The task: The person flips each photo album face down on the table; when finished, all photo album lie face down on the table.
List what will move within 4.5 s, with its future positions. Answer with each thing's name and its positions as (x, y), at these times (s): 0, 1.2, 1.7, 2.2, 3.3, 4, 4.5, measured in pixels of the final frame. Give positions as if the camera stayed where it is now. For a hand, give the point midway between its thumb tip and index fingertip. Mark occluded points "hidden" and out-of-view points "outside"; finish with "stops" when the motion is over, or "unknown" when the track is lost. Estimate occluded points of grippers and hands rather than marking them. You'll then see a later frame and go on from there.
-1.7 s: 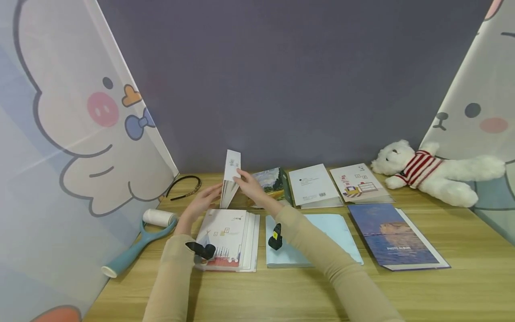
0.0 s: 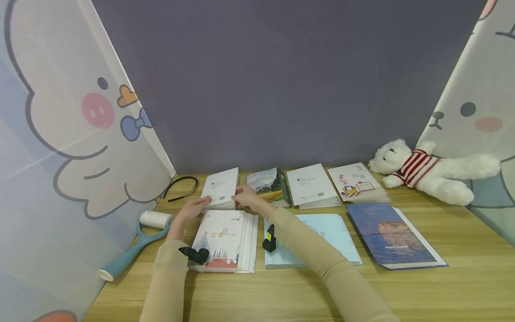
dark blue photo album: (394, 235) (394, 235) (394, 235) (394, 235) (394, 235) (390, 237) (384, 229)
left hand: (206, 201) (220, 193) (259, 185) (298, 191) (358, 227) (360, 233) (361, 227)
right hand: (230, 195) (253, 184) (287, 181) (329, 187) (385, 244) (381, 256) (380, 249)

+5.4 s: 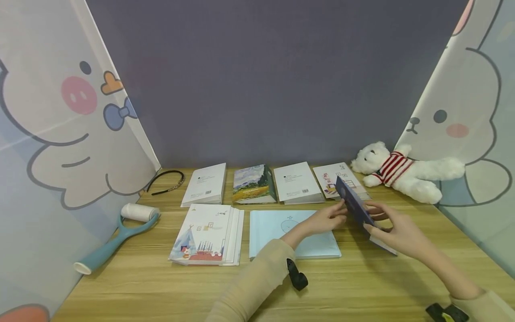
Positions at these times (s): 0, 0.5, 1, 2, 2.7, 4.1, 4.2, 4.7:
dark blue photo album: (363, 213) (362, 211) (363, 213) (374, 217) (374, 222) stops
left hand: (351, 210) (351, 206) (351, 202) (362, 216) (356, 231) (354, 230) (354, 228) (333, 217)
right hand: (369, 217) (374, 210) (382, 205) (391, 206) (403, 219) (393, 225) (394, 225) (371, 209)

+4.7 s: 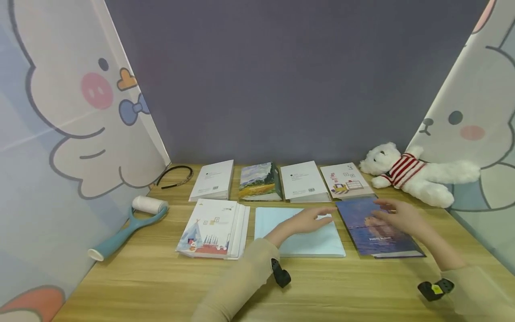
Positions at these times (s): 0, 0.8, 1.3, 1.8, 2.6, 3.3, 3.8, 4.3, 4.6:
left hand: (338, 217) (265, 209) (260, 211) (257, 207) (258, 205) (257, 202) (255, 198) (258, 196) (266, 201)
right hand: (377, 210) (317, 223) (313, 233) (312, 232) (283, 235) (263, 236) (264, 226) (267, 204) (274, 199)

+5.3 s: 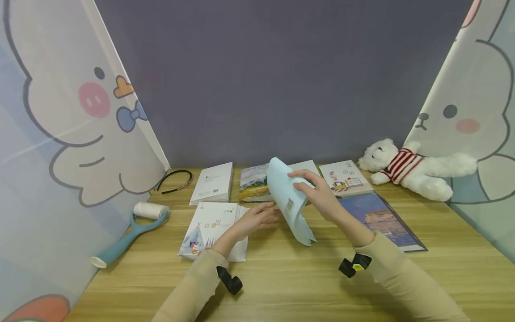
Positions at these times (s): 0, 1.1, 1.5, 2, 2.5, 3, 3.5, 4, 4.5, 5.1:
light blue whale photo album: (291, 202) (297, 216) (295, 222) stops
left hand: (275, 208) (267, 218) (266, 220) (270, 225) (272, 222) (269, 221) (260, 213) (224, 208) (199, 210) (196, 218)
right hand: (292, 181) (326, 199) (329, 214) (330, 228) (324, 227) (324, 227) (316, 215) (271, 210) (241, 216) (231, 231)

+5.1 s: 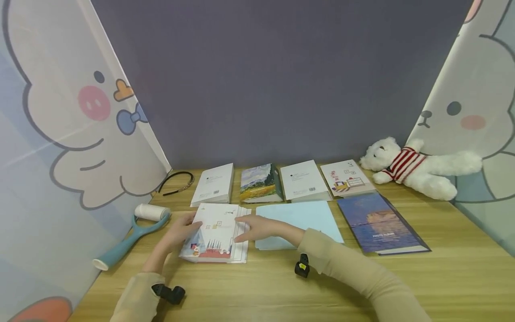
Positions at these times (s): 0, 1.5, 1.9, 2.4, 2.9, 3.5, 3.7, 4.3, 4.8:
thick white illustrated photo album: (215, 233) (212, 227) (213, 223) (217, 218) (222, 219) (228, 219) (234, 221) (225, 231) (215, 233)
left hand: (197, 220) (186, 199) (192, 201) (203, 198) (208, 201) (214, 208) (220, 213) (211, 223) (207, 225)
right hand: (231, 232) (215, 224) (212, 220) (214, 200) (225, 198) (229, 202) (234, 202) (235, 218) (231, 229)

